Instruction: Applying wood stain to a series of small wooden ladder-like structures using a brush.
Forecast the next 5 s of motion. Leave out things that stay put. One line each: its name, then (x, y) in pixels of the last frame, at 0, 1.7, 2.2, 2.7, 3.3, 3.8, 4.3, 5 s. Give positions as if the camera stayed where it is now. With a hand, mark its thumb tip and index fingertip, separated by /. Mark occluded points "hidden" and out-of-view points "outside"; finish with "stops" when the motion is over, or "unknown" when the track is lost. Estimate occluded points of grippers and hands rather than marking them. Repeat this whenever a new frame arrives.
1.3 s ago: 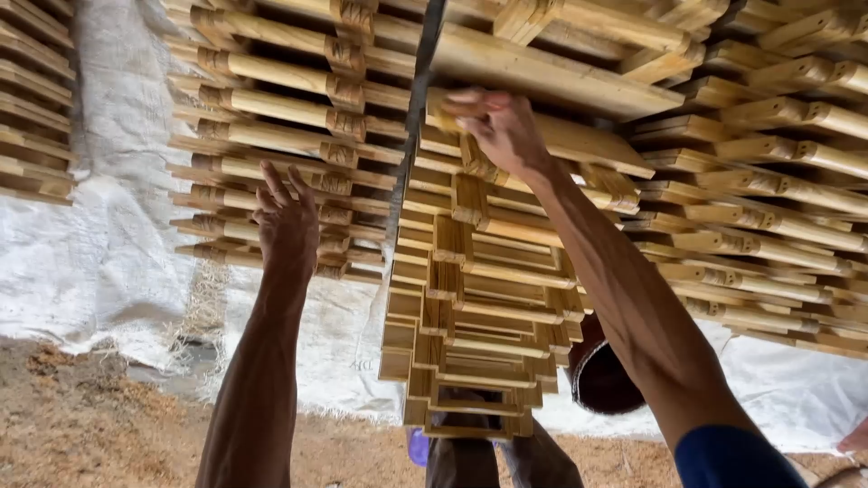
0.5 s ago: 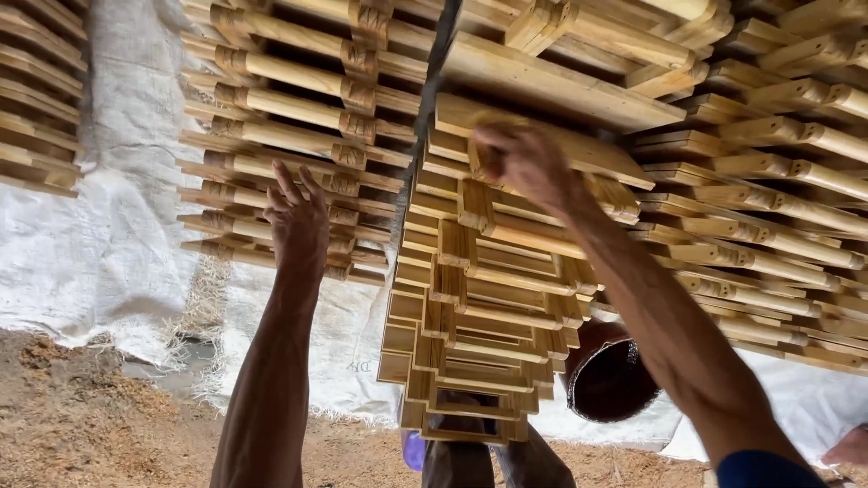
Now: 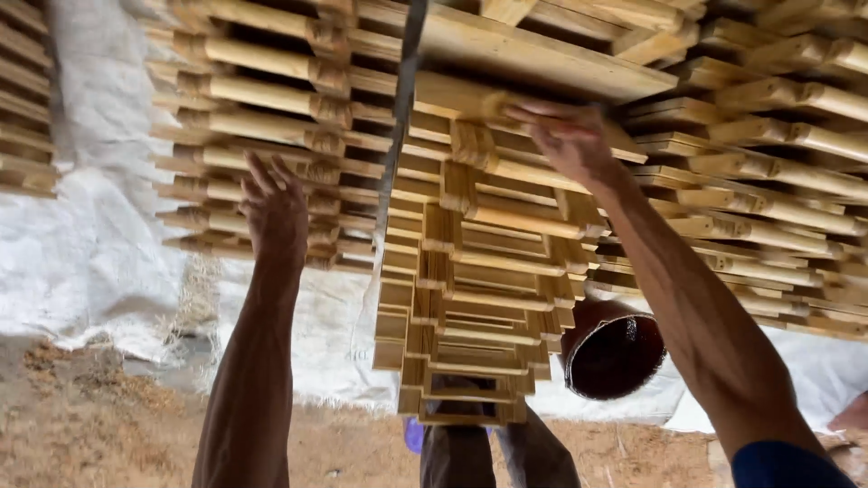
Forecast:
paintbrush with red-orange handle: (540, 113) (558, 131) (659, 162) (620, 144) (628, 176) (567, 121) (572, 202) (668, 217)
left hand: (286, 202)/(274, 159) (283, 215)/(275, 163) (281, 223)/(279, 161) (287, 220)/(280, 161) (284, 209)/(278, 165) (285, 218)/(277, 167) (289, 227)/(280, 159) (282, 230)/(279, 164)
right hand: (526, 128)/(513, 119) (577, 146)/(561, 134) (645, 168)/(636, 162) (623, 153)/(607, 154) (608, 187)/(589, 192) (549, 152)/(549, 147) (570, 190)/(564, 172) (675, 217)/(677, 196)

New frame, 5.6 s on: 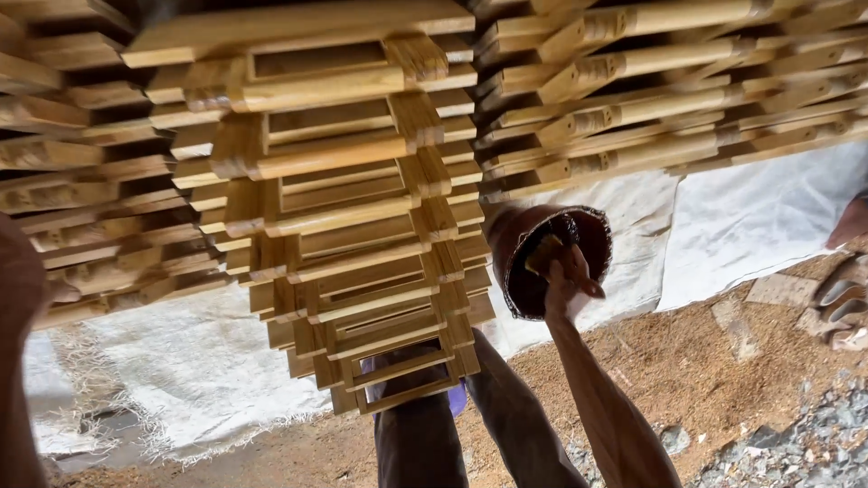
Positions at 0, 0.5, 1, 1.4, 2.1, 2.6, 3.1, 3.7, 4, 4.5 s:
paintbrush with red-orange handle: (564, 266) (556, 256) (572, 271) (587, 221) outside outside outside outside outside outside
right hand: (556, 260)/(574, 248) (535, 245)/(558, 233) (554, 278)/(570, 263) (560, 223)/(574, 196) outside outside outside outside outside outside

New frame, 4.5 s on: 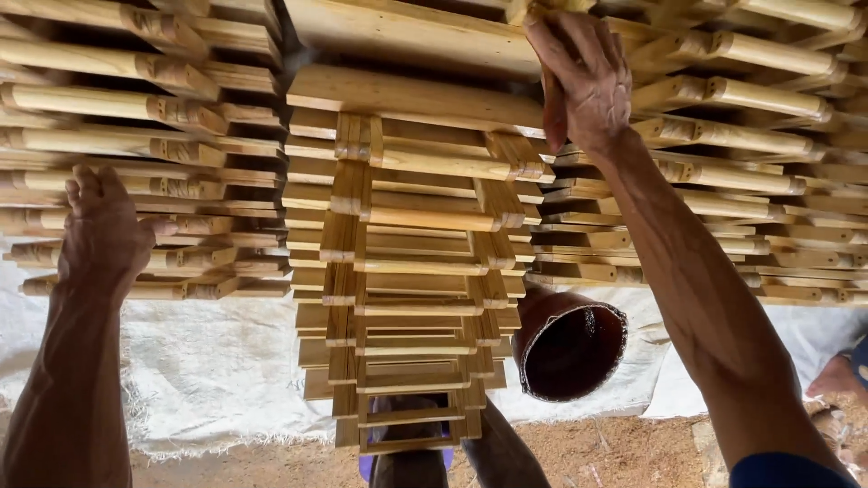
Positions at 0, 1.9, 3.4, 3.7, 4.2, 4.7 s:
paintbrush with red-orange handle: (549, 68) hidden hidden outside outside outside
left hand: (161, 219)/(96, 160) (160, 219)/(93, 160) (123, 205)/(88, 152) (123, 203)/(77, 146) (120, 201)/(84, 145) (119, 205)/(86, 150)

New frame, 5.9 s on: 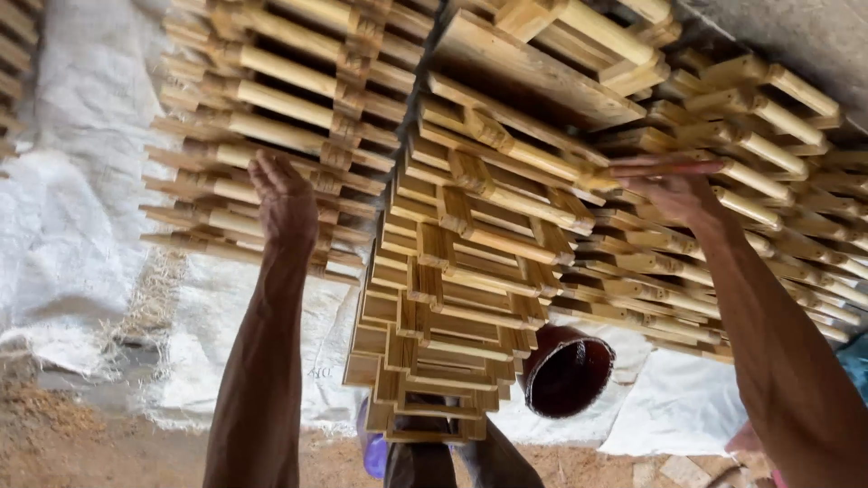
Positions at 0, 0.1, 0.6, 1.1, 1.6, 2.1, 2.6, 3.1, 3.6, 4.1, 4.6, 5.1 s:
paintbrush with red-orange handle: (640, 169) (618, 158) (636, 153) (633, 130) (629, 139) (562, 121) (501, 90) (631, 147) (616, 128) (625, 160) (488, 92) (481, 102)
left hand: (292, 203)/(272, 158) (291, 201)/(271, 158) (293, 209)/(272, 161) (316, 209)/(279, 157) (308, 211)/(271, 156) (303, 213)/(269, 162) (302, 209)/(272, 163) (301, 211)/(272, 164) (305, 213)/(273, 165) (302, 212)/(272, 157) (297, 214)/(270, 167) (287, 214)/(268, 166)
right hand: (606, 175)/(596, 167) (587, 165)/(581, 157) (614, 171)/(608, 165) (619, 153)/(602, 145) (620, 156)/(610, 150) (549, 130)/(543, 127) (490, 105)/(497, 108) (607, 160)/(595, 160) (599, 154)/(588, 148) (623, 159)/(606, 149) (476, 98)/(465, 80) (473, 101)/(457, 90)

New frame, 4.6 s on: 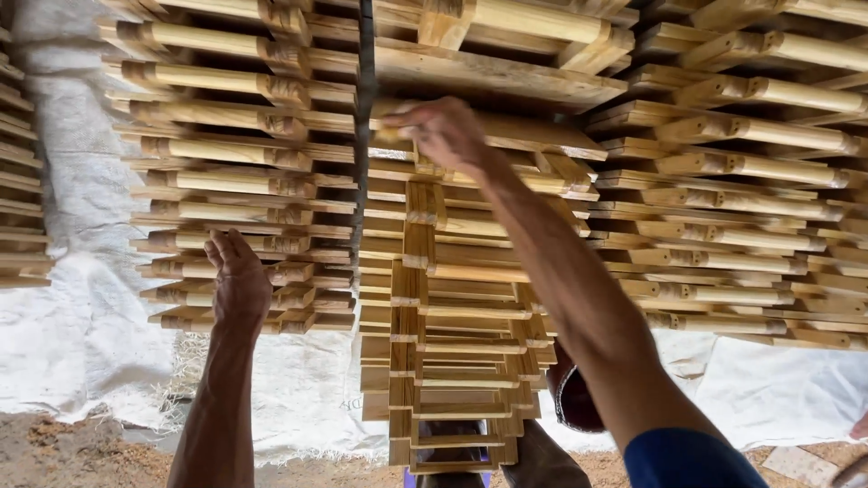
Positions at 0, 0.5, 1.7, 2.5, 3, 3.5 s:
paintbrush with red-orange handle: (404, 123) (405, 133) (504, 134) (604, 141) (456, 130) (457, 190)
right hand: (395, 133)/(374, 119) (394, 136)/(379, 126) (513, 126)/(495, 115) (585, 163)/(581, 151) (447, 150)/(434, 145) (506, 218)/(460, 185)

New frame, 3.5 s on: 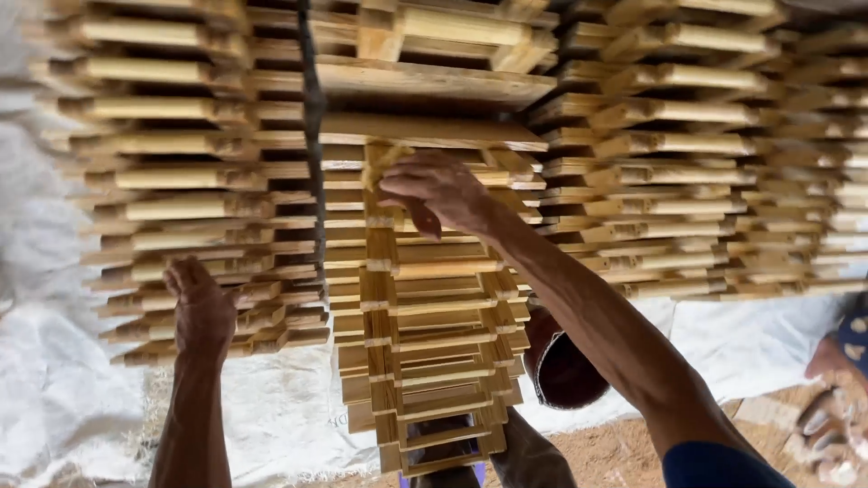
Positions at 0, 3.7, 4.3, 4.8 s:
paintbrush with red-orange handle: (404, 190) (586, 361) (578, 207) (527, 107)
left hand: (240, 290)/(189, 255) (220, 282)/(183, 286) (240, 293)/(189, 255) (238, 291)/(186, 254)
right hand: (452, 210)/(408, 185) (576, 349)/(562, 338) (577, 215)/(568, 196) (508, 96)/(515, 83)

